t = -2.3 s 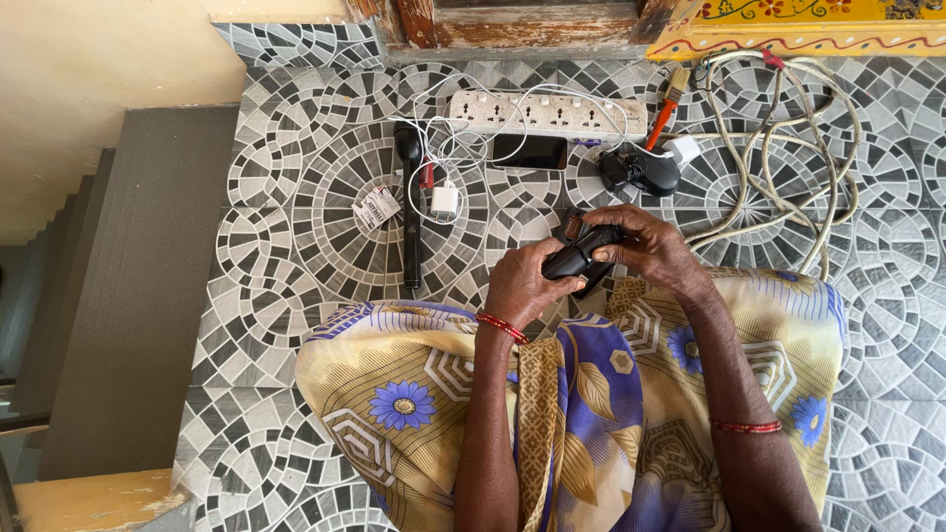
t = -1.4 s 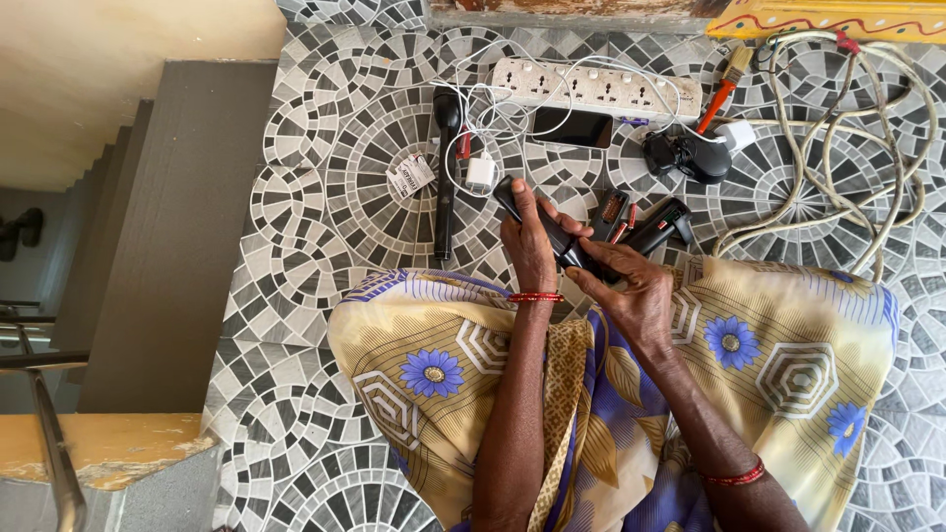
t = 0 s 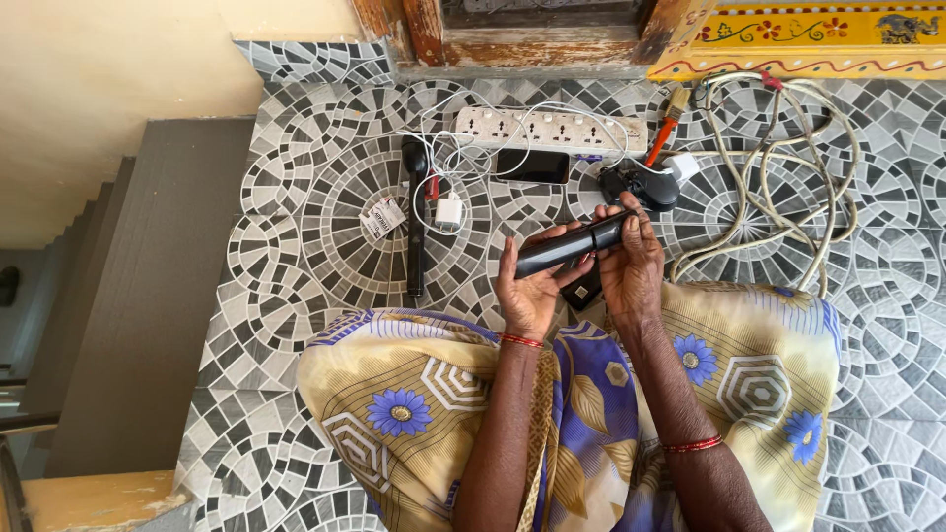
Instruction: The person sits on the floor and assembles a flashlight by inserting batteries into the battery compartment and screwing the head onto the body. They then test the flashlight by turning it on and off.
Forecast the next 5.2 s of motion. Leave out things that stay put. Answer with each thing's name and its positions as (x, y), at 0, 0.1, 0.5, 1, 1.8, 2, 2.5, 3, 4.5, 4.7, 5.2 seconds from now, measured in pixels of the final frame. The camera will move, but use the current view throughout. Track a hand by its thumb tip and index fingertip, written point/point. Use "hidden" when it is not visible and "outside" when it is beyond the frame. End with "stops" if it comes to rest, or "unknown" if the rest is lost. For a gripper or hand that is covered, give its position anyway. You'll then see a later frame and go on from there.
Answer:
black remote control: (573, 244) (579, 240) (592, 237) (610, 227) (597, 248) (600, 248) (612, 236) (615, 229) (614, 261) (613, 272) (581, 273)
black battery cover: (610, 231) (613, 224) hidden hidden hidden hidden hidden hidden (623, 210) (630, 221) hidden
left hand: (514, 241)/(559, 233) (522, 243)/(562, 230) (590, 257)/(583, 240) (596, 252)/(585, 219) (585, 259)/(608, 252) (589, 258)/(615, 248) (617, 255)/(604, 246) (608, 255)/(585, 227) (607, 266)/(629, 277) (592, 261)/(626, 295) (586, 231)/(583, 201)
right hand: (634, 218)/(625, 195) (637, 214)/(630, 188) (622, 220)/(615, 191) (616, 237)/(638, 192) (631, 228)/(621, 203) (625, 239)/(621, 216) (638, 227)/(622, 202) (622, 246)/(622, 214) (630, 241)/(632, 189) (625, 259)/(603, 214) (578, 270)/(570, 239)

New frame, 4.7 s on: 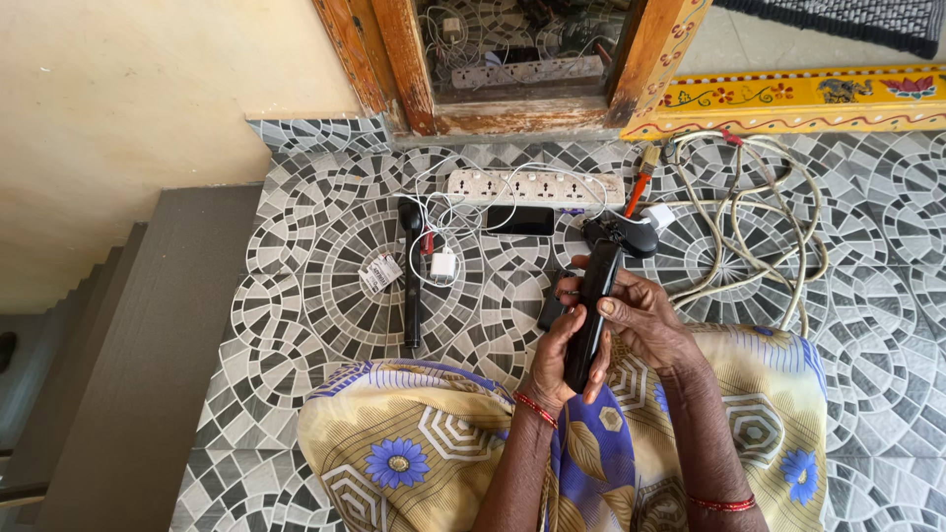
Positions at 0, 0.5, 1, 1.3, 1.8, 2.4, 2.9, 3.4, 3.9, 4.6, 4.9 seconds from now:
black remote control: (591, 315) (563, 316) (558, 319) (561, 316) (569, 318) (577, 298) (569, 295) (552, 300) (542, 301) (541, 304) (544, 315)
left hand: (571, 304)/(605, 336) (565, 277)/(561, 250) (563, 286)/(563, 257) (568, 287)/(567, 254) (570, 303)/(550, 285) (583, 314)/(575, 274) (564, 301)/(559, 263) (551, 302)/(548, 267) (541, 296)/(543, 273) (544, 296)/(540, 276) (549, 299)/(546, 276)
right hand: (600, 302)/(579, 262) (560, 314)/(552, 285) (559, 321)/(550, 292) (562, 320)/(554, 294) (568, 334)/(556, 307) (578, 322)/(574, 277) (563, 314)/(566, 266) (555, 321)/(555, 277) (546, 324)/(550, 277) (547, 328)/(546, 285) (543, 328)/(539, 298)

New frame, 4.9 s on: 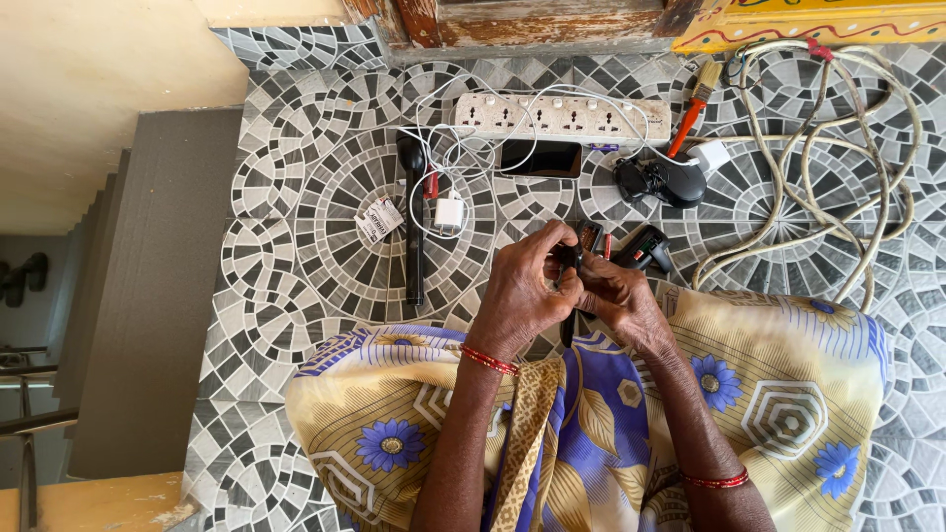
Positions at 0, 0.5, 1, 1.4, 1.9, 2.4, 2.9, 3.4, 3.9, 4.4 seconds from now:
black battery cover: hidden hidden hidden (566, 252) (566, 254) (556, 261) (525, 270) (557, 257) (568, 249) (572, 241)
left hand: (577, 272)/(575, 245) (569, 283)/(571, 246) (569, 284)/(568, 240) (586, 274)/(566, 230) (586, 265)/(563, 224) (583, 267)/(548, 234) (540, 269)/(525, 230) (570, 279)/(550, 230) (583, 276)/(556, 223) (568, 265)/(558, 232)
right hand: (568, 298)/(564, 262) (574, 305)/(564, 270) (574, 300)/(565, 272) (573, 294)/(569, 256) (584, 281)/(577, 253) (585, 282)/(576, 262) (584, 286)/(569, 255) (569, 295)/(564, 257) (570, 291)/(566, 255) (577, 263)/(576, 251)

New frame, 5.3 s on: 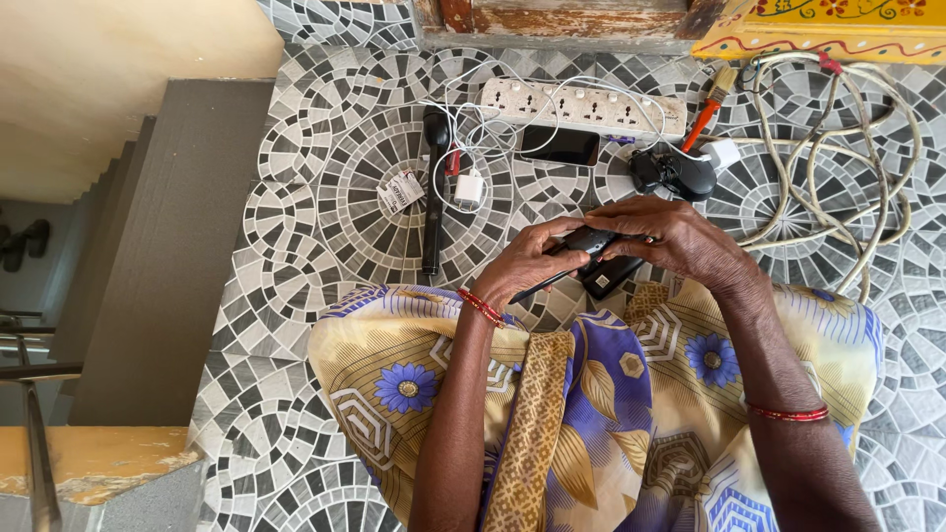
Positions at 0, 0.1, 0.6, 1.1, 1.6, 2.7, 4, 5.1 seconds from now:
black remote control: (566, 260) (573, 238) (576, 162) (572, 158) (580, 164) (569, 172) (591, 169) (591, 170)
black battery cover: (590, 239) (587, 227) (594, 155) (583, 152) (591, 157) (608, 149) (617, 160) (605, 165)
left hand: (592, 260)/(588, 217) (586, 260)/(584, 212) (547, 190)/(552, 158) (548, 181)/(554, 147) (559, 187)/(564, 152) (565, 192)/(581, 154) (569, 198)/(564, 156) (575, 200)/(568, 163)
right hand: (609, 256)/(587, 217) (609, 246)/(589, 205) (607, 179)/(598, 134) (596, 178)/(584, 135) (604, 181)/(589, 143) (623, 166)/(618, 133) (631, 186)/(623, 145) (624, 189)/(608, 156)

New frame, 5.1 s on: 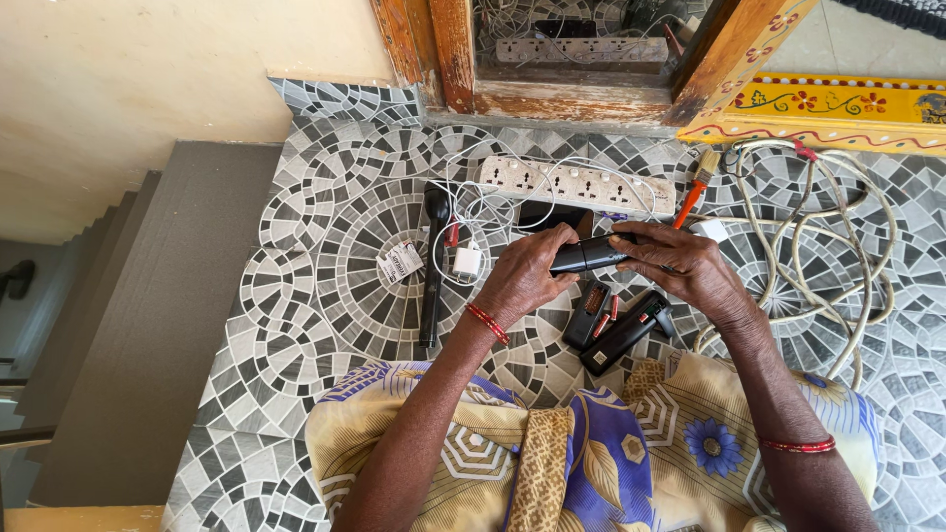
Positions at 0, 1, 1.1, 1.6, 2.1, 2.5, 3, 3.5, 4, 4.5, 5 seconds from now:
black remote control: (594, 253) (589, 234) (588, 234) (598, 257) (613, 275) (610, 292) (617, 303) (608, 290) (617, 274) (621, 267) (630, 256)
black battery cover: (608, 250) (611, 221) (610, 221) (616, 241) (623, 256) (619, 255) (625, 259) (621, 252) (630, 256) (634, 256) (659, 240)
left hand: (577, 280)/(571, 244) (602, 256)/(574, 235) (602, 253)/(574, 233) (612, 270)/(586, 250) (630, 281)/(617, 258) (610, 266)/(627, 266) (609, 264)/(634, 265) (624, 265)/(626, 261) (634, 277)/(624, 259) (630, 280)/(620, 257) (632, 287)/(618, 272)
right hand: (627, 274)/(611, 243) (619, 247)/(619, 200) (616, 250)/(618, 203) (630, 250)/(638, 200) (627, 270)/(641, 219) (639, 258)/(637, 219) (651, 261)/(624, 223) (648, 251)/(629, 221) (657, 256)/(641, 225) (643, 261)/(639, 238) (677, 234)/(677, 218)

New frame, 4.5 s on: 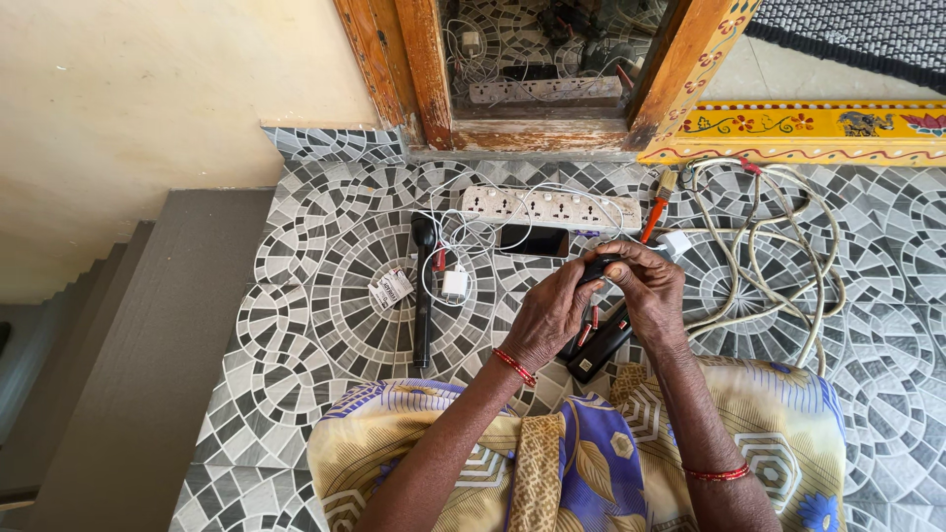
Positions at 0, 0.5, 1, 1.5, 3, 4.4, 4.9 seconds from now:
black battery cover: (600, 265) (620, 249) (611, 250) (609, 255) (612, 248) (607, 264) (601, 269)
left hand: (598, 286)/(588, 266) (601, 293)/(589, 281) (598, 301)/(591, 291) (597, 310)/(583, 298) (590, 291)/(576, 289) (594, 302)/(578, 267) (601, 307)/(581, 293)
right hand: (609, 268)/(603, 249) (636, 243)/(635, 228) (627, 244)/(630, 227) (627, 252)/(627, 241) (609, 286)/(639, 221) (599, 288)/(611, 239) (591, 285)/(601, 270)

